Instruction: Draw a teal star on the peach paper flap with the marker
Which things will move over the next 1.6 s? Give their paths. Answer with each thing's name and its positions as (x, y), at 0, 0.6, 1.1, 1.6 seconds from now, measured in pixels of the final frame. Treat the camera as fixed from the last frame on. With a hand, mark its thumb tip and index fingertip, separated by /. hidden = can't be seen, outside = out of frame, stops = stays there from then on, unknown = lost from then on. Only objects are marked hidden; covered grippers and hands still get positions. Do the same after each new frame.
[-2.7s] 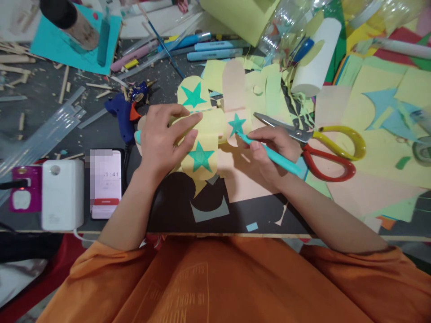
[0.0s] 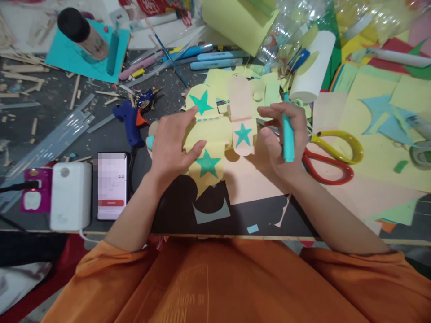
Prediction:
teal marker: (288, 131) (277, 130) (275, 129) (309, 105)
yellow paper and bottle airplane with teal stars: (210, 133) (215, 137) (219, 141) (198, 113)
left hand: (203, 143)/(201, 111) (174, 123)/(177, 131) (221, 161)/(215, 135) (195, 132)/(193, 115)
right hand: (260, 133)/(265, 110) (251, 136)/(259, 110) (249, 129)/(260, 108) (283, 99)/(277, 88)

